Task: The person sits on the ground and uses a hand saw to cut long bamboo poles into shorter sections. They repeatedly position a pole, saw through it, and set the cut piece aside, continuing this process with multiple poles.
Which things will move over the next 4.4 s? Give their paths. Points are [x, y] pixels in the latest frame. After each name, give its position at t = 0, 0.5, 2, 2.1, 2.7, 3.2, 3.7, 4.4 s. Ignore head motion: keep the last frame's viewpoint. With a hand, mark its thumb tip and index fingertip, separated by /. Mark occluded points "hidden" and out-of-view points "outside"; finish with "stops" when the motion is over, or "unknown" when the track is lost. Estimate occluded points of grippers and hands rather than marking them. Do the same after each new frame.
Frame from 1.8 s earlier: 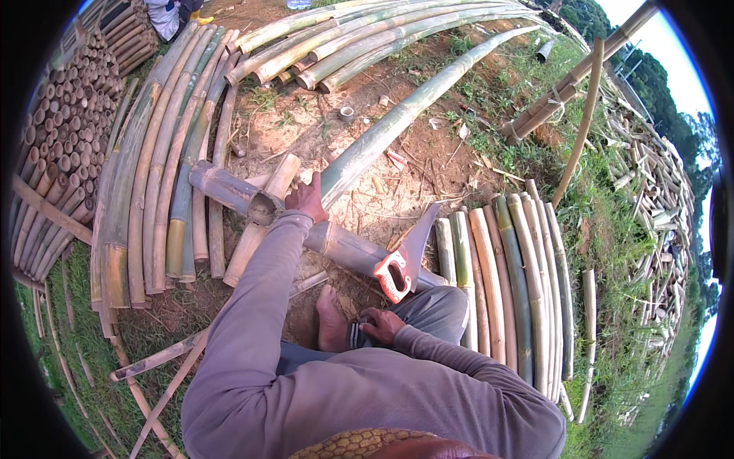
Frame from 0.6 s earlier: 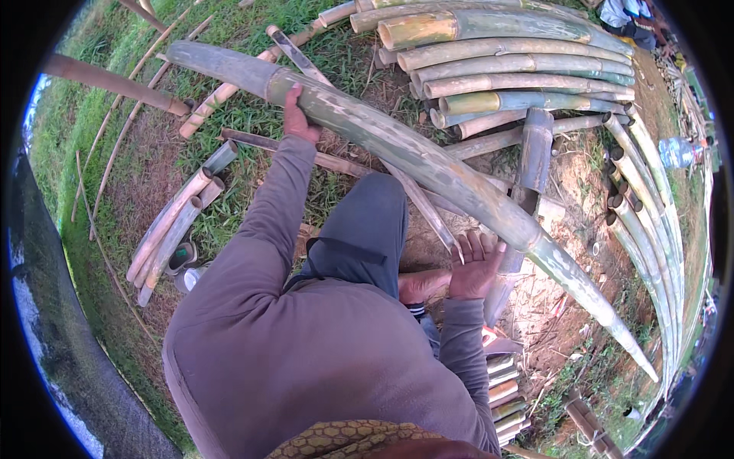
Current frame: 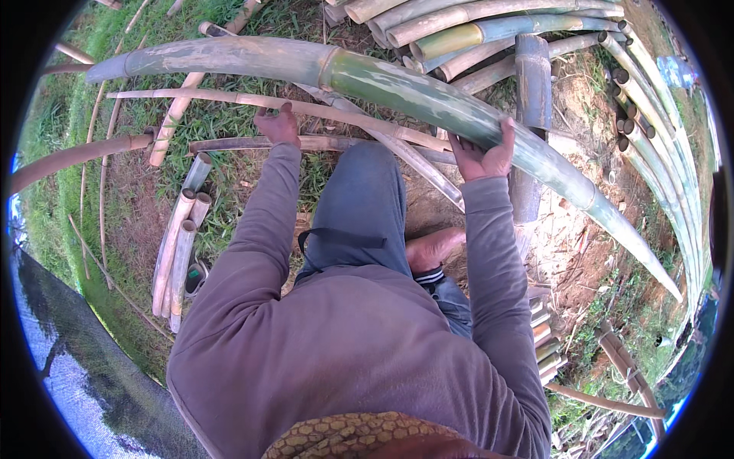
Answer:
long green bamboo pole: [453, 112] [439, 87] [439, 87] [439, 87] [467, 99] [506, 122] [499, 119] [494, 117]
thin bamboo measuring strip: [310, 110] [259, 116] [260, 69] [276, 72] [347, 47] [373, 65] [335, 62] [317, 63]
hand saw with orange handle: [501, 295] [501, 295] [501, 295] [501, 295] [511, 292] [519, 290] [569, 291] [454, 227]
left hand: [273, 98]/[260, 106] [268, 99]/[280, 105] [260, 47]/[270, 47] [260, 49]/[271, 49] [424, 83]/[431, 70] [419, 77]/[428, 64] [425, 76]/[428, 67] [428, 75]/[427, 68]
right hand: [508, 120]/[482, 118] [444, 183]/[463, 155] [461, 136]/[469, 117] [459, 129]/[469, 111] [474, 110]/[488, 94] [491, 276]/[513, 280] [520, 315]/[543, 307] [438, 281]/[451, 263]

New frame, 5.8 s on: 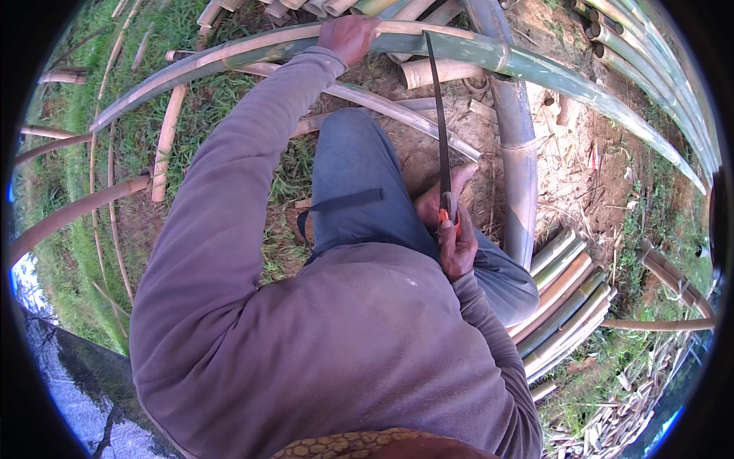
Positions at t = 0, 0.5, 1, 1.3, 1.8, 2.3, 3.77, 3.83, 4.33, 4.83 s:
long green bamboo pole: [447, 44] [450, 44] [449, 46] [447, 42] [457, 47] [522, 65] [521, 69] [522, 71] [524, 68] [530, 69]
thin bamboo measuring strip: [270, 40] [273, 38] [276, 39] [280, 79] [295, 85] stops
hand saw with orange handle: [445, 172] [430, 164] [435, 166] [504, 181] [528, 187] [583, 146] [531, 126] [533, 116] [527, 135] [544, 68]
left hand: [375, 34]/[376, 23] [376, 32]/[376, 21] [374, 34]/[376, 22] [362, 88]/[367, 67] [368, 51]/[387, 18] [453, 59]/[473, 35] [501, 60]/[470, 36] [501, 60]/[469, 35] [500, 57]/[469, 32] [434, 65]/[432, 30]
right hand: [447, 220]/[455, 199] [429, 215]/[439, 194] [436, 218]/[444, 197] [485, 240]/[500, 221] [505, 234]/[516, 222] [540, 211]/[573, 184] [518, 181]/[532, 167] [519, 173]/[532, 159] [519, 196]/[531, 180] [532, 114]/[541, 103]

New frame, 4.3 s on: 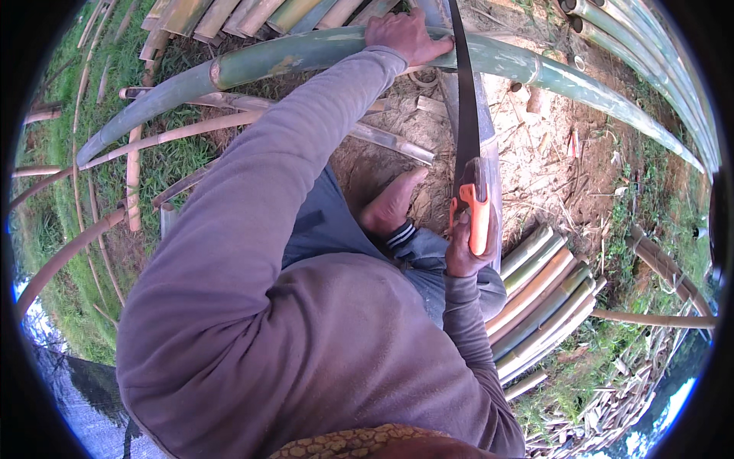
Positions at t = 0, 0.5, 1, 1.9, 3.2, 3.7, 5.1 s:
long green bamboo pole: [482, 55] [488, 55] [487, 54] [481, 50] [495, 77] [502, 73] [489, 69]
hand saw with orange handle: [469, 143] [471, 61] [469, 87] [465, 165] [481, 82] [479, 60] [473, 190]
left hand: [448, 46]/[412, 21] [372, 66]/[368, 25] [372, 67]/[372, 29] [370, 62]/[369, 26] [409, 90]/[405, 49] [409, 81]/[405, 40] [407, 86]/[401, 46]
right hand: [466, 211]/[484, 191] [476, 117]/[492, 100] [476, 154]/[493, 135] [460, 239]/[476, 215] [497, 144]/[510, 129] [488, 113]/[499, 96] [471, 270]/[486, 244]

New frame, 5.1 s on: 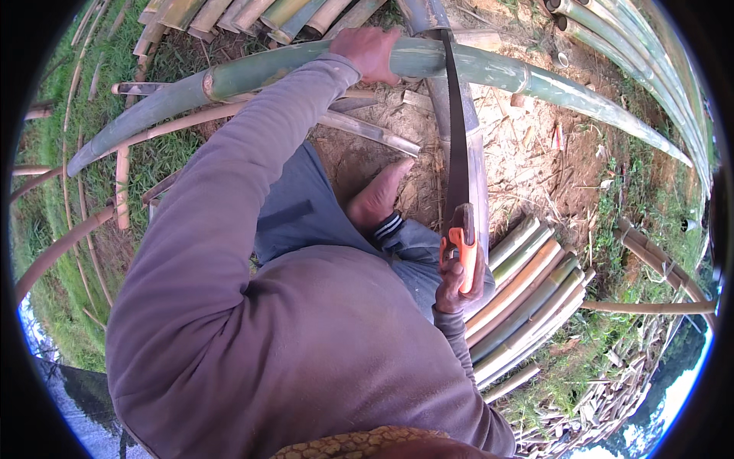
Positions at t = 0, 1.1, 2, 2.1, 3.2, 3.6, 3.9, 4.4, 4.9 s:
hand saw with orange handle: [459, 178] [456, 72] [460, 167] [461, 194] [455, 191] [454, 125] [455, 106] [451, 149] [449, 177]
right hand: [460, 256]/[474, 230] [449, 133]/[456, 130] [463, 238]/[461, 234] [461, 271]/[460, 260] [454, 262]/[453, 252] [456, 184]/[456, 181] [460, 159]/[457, 166] [452, 211]/[453, 209] [447, 227]/[450, 219]

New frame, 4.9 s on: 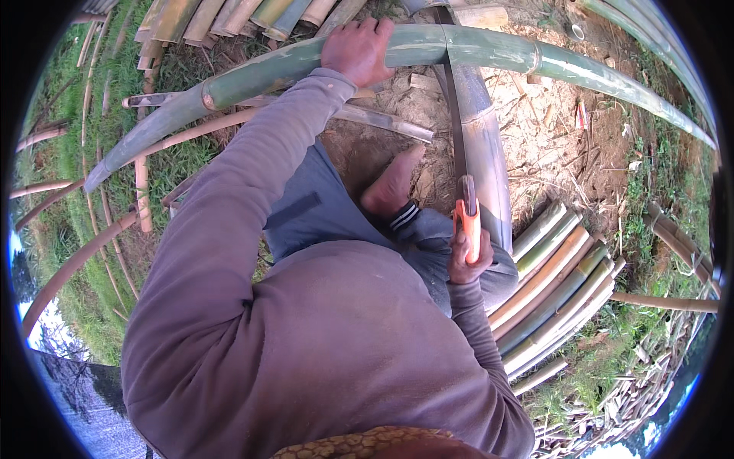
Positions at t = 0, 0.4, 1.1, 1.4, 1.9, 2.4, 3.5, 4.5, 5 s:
long green bamboo pole: [473, 46] [469, 42] [473, 42] [480, 41] [548, 53] [557, 63] [502, 51] [519, 57] [515, 59]
hand saw with orange handle: [461, 161] [458, 151] [456, 143] [454, 57] [450, 69] [449, 64] [458, 137] [456, 112] [459, 149]
left hand: [387, 65]/[384, 29] [383, 63]/[377, 30] [385, 63]/[380, 31] [383, 66]/[379, 29] [365, 75]/[365, 28] [370, 72]/[370, 28] [381, 71]/[375, 31] stops
right hand: [461, 214]/[465, 205] [458, 224]/[460, 220] [450, 207]/[455, 204] [449, 105]/[453, 105] [425, 117]/[436, 108] [421, 116]/[435, 110] [447, 195]/[455, 195] [440, 166]/[448, 164] [442, 206]/[451, 201]

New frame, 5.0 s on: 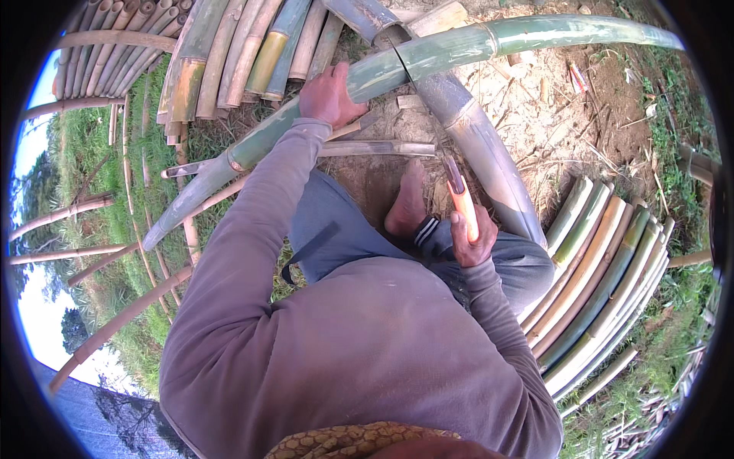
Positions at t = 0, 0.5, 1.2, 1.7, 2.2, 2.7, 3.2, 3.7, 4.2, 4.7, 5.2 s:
long green bamboo pole: [430, 53] [418, 54] [428, 68] [445, 58] [549, 43] stops
green bamboo section: hidden hidden hidden hidden [266, 171] [261, 206] [284, 207] [300, 137] [426, 31] [467, 34] [398, 8]
hand saw with orange handle: [446, 155] [431, 135] [424, 113] [422, 83] [584, 162] [516, 228] stops
left hand: [362, 105]/[346, 74] [365, 104]/[350, 71] [362, 107]/[349, 73] [360, 117]/[347, 76] [367, 157]/[355, 112] [428, 217]/[425, 156] [222, 206]/[236, 191] [245, 148]/[256, 127] [443, 31]/[430, 28] outside/[438, 4] [444, 191]/[451, 158]
right hand: [451, 214]/[461, 208] [443, 191]/[452, 186] [438, 166]/[447, 164] [422, 143]/[432, 145] [557, 188]/[572, 194] [493, 168]/[489, 157] [588, 190]/[575, 178] [645, 280]/[638, 269] [595, 344]/[590, 332] [552, 338]/[549, 323] [479, 225]/[467, 204]

